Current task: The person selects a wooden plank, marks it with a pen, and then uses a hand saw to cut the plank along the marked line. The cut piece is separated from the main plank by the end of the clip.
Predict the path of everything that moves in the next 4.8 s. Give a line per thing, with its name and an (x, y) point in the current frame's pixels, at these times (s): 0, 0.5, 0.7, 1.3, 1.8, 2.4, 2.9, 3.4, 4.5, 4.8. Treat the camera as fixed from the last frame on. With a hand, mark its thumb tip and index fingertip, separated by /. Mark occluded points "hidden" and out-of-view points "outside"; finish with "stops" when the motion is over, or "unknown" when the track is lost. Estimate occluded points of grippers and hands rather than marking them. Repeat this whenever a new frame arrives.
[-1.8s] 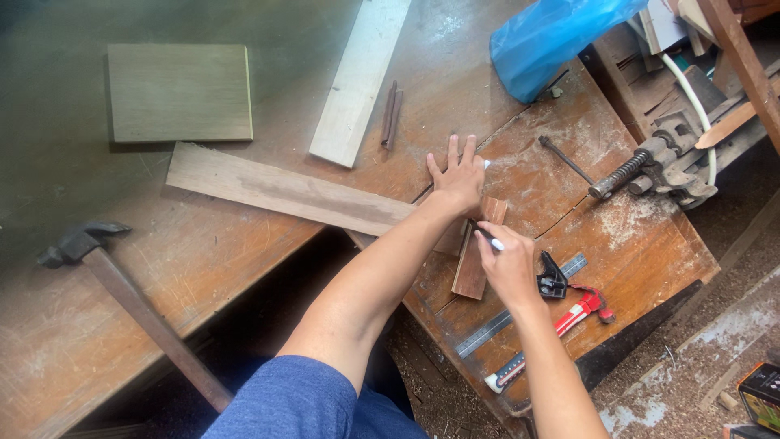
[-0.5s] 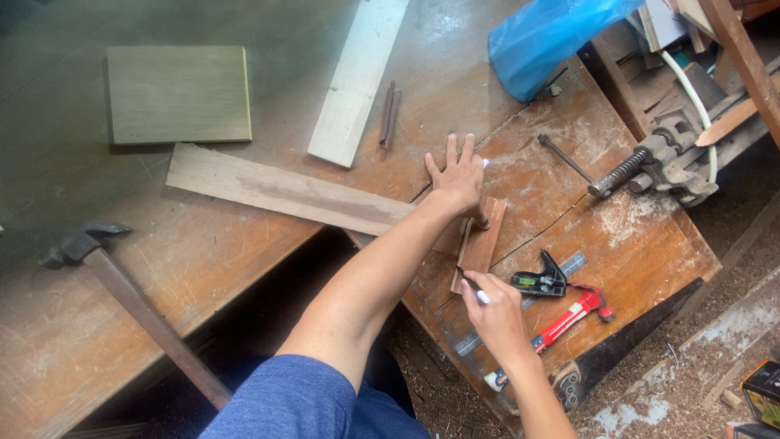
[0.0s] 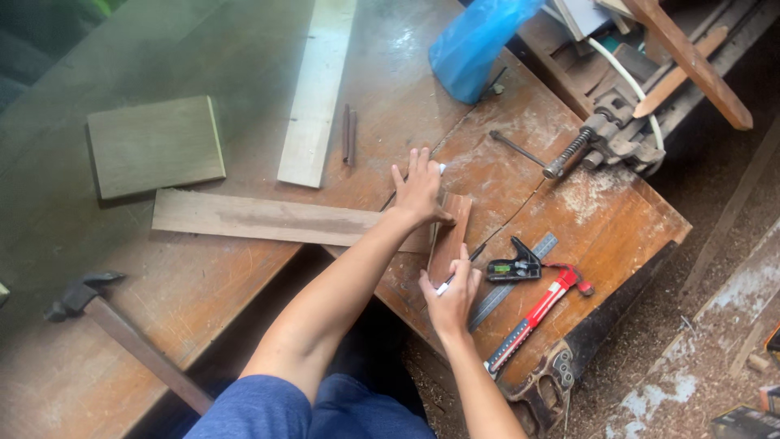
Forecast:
small reddish wood block: (448, 240) (427, 239) (425, 242) (417, 239) (424, 239) (424, 243) (423, 239) stops
black and white pen: (461, 268) (462, 275) (467, 266) (476, 267) (476, 264) (476, 266) (458, 269) (460, 271) (445, 268) (438, 264)
small white pen cap: (441, 168) (421, 220) (440, 225) (427, 221) (433, 220) (433, 223) (416, 199) (416, 199) (437, 169) (421, 163)
left hand: (453, 222)/(435, 166) (426, 282)/(415, 223) (409, 299)/(421, 220) (405, 292)/(405, 214) (415, 293)/(414, 214) (415, 298)/(419, 217) (430, 234)/(419, 188) (430, 234)/(416, 198) (433, 222)/(430, 162) (432, 197)/(414, 165)
right hand: (419, 277)/(454, 257) (411, 289)/(458, 248) (422, 301)/(469, 239) (431, 295)/(470, 238) (434, 293)/(470, 236) (433, 291)/(466, 241) (416, 273)/(444, 253) (421, 270)/(445, 266) (416, 273)/(435, 245) (398, 279)/(436, 242)

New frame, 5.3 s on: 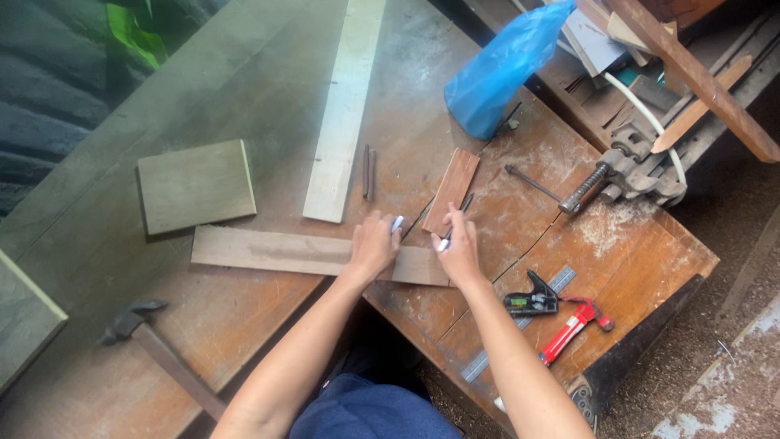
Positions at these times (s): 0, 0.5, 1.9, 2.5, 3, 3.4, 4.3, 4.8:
long light brown wooden plank: (324, 256) (324, 256) (324, 256) (324, 256) (320, 269) (330, 275) (462, 268) (480, 242)
black and white pen: (455, 222) (402, 185) (447, 212) (463, 226) (483, 239) (510, 197) stops
small white pen cap: (397, 223) (400, 175) (425, 202) (448, 214) (463, 222) (495, 180) stops
red claw hammer: (555, 349) (555, 349) (555, 349) (555, 349) (555, 349) (567, 384) (542, 338) (501, 237)
left hand: (397, 229)/(393, 222) (393, 192)/(389, 179) (421, 205)/(427, 195) (444, 224)/(450, 217) (448, 296)/(456, 248) (431, 311)/(457, 273) (556, 323)/(583, 282) (575, 273)/(593, 219)
right hand: (437, 238)/(450, 205) (427, 207)/(423, 189) (472, 222)/(468, 213) (492, 238)/(489, 226) (492, 243)/(500, 233) (533, 341)/(554, 331) (518, 343)/(548, 332) (484, 244)/(494, 234)

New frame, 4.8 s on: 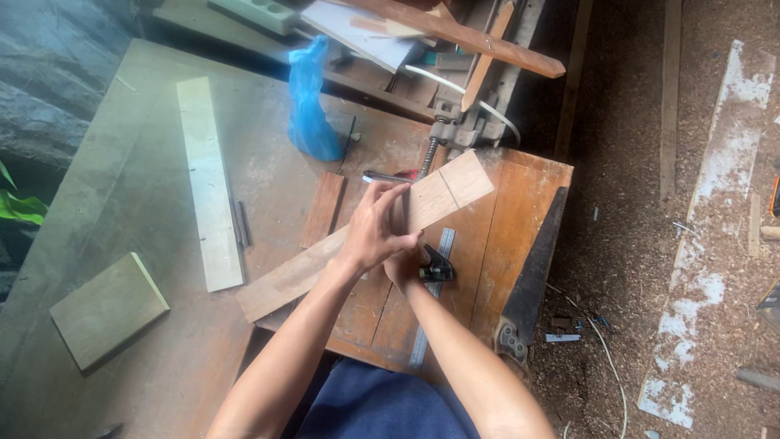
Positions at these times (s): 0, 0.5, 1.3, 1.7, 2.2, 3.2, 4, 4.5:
long light brown wooden plank: (366, 238) (386, 277) (400, 238) (385, 225) (385, 225) (381, 240) (407, 217) (402, 220)
red claw hammer: (400, 219) (364, 186) stops
steel ruler: (433, 296) (433, 296) (451, 287) (446, 285) (411, 273) (257, 187) stops
black combination square head: (436, 267) (436, 267) (436, 267) (428, 233) (355, 220) (232, 203) stops
hand saw with wooden handle: (528, 293) (505, 303) (530, 277) (530, 277) (530, 277) (530, 277) (474, 285) (459, 297)
left hand: (418, 236)/(407, 184) (459, 288)/(464, 244) (408, 257)/(389, 221) (420, 253)/(421, 237) (352, 237)/(349, 232) (382, 268)/(373, 232) (431, 225)/(444, 202) (448, 229)/(458, 195)
right hand: (380, 236)/(386, 222) (461, 344)/(487, 328) (434, 278)/(468, 253) (438, 281)/(453, 274) (415, 271)/(414, 266) (402, 248)/(405, 234) (452, 367)/(478, 326) (457, 393)/(462, 356)

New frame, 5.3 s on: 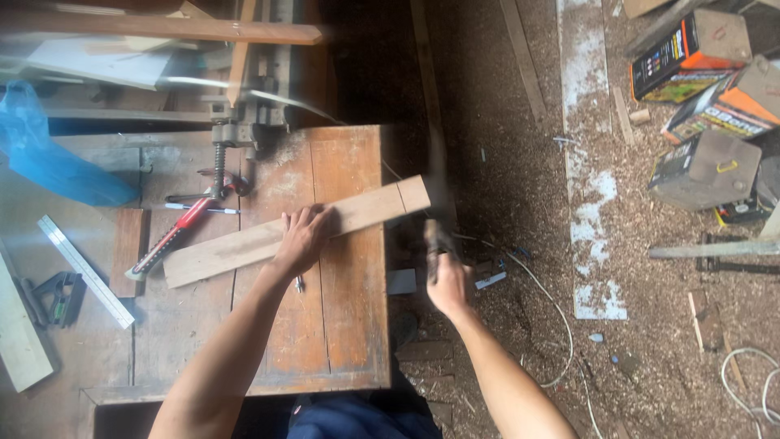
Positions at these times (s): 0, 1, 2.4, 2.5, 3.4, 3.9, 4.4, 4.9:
long light brown wooden plank: (299, 232) (307, 197) (304, 207) (311, 218) (305, 203) (301, 201) (305, 201) (303, 209)
hand saw with wooden handle: (438, 219) (442, 213) (444, 221) (451, 231) (435, 203) (438, 202) (434, 191) (444, 212)
left hand: (323, 232)/(329, 206) (386, 183)/(375, 166) (394, 203)/(392, 178) (403, 210)/(397, 181) (406, 204)/(380, 170) stops
right hand: (436, 264)/(438, 251) (441, 241)/(435, 249) (446, 258)/(447, 265) (452, 256)/(452, 262) (437, 239)/(433, 246) (439, 232)/(438, 239) (432, 225)/(429, 233) (442, 249)/(438, 255)

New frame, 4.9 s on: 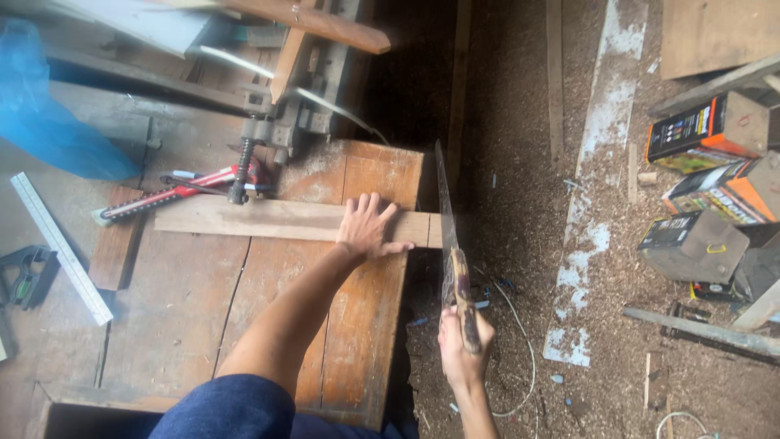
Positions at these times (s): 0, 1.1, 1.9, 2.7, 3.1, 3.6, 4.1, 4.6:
hand saw with wooden handle: (453, 256) (445, 259) (449, 274) (451, 282) (448, 279) (445, 267) (453, 258) (449, 263)
right hand: (447, 312)/(442, 318) (439, 319)/(434, 326) (443, 335)/(438, 341) (445, 344)/(441, 349) (443, 335)/(437, 342) (439, 334)/(434, 341) (443, 322)/(437, 328) (445, 331)/(440, 340)

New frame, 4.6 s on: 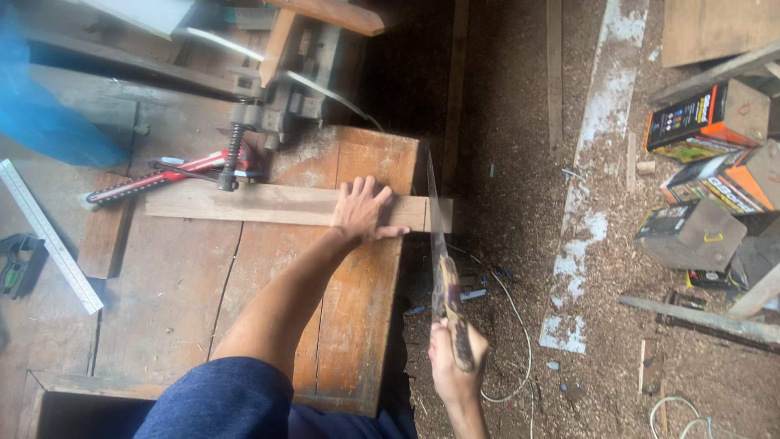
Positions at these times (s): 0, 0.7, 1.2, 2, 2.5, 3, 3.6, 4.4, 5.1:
long light brown wooden plank: (299, 205) (299, 208) (299, 204) (300, 203) (301, 199) (301, 200) (301, 196) (289, 175) (285, 176)
hand saw with wooden handle: (444, 260) (447, 267) (437, 240) (434, 240) (440, 258) (438, 233) (446, 270) (435, 258) (432, 246)
left hand: (407, 234)/(385, 194) (407, 234)/(384, 195) (407, 236)/(385, 195) (408, 234)/(385, 193) (407, 234)/(385, 194) (406, 234)/(386, 194) (407, 227)/(385, 190) (397, 204)/(375, 167) (397, 209)/(395, 153)
right hand: (439, 327)/(434, 336) (442, 323)/(437, 333) (433, 313)/(428, 324) (424, 307)/(423, 322) (434, 310)/(429, 315) (432, 299)/(429, 314) (441, 330)/(435, 334) (427, 319)/(421, 321) (426, 303)/(419, 306)

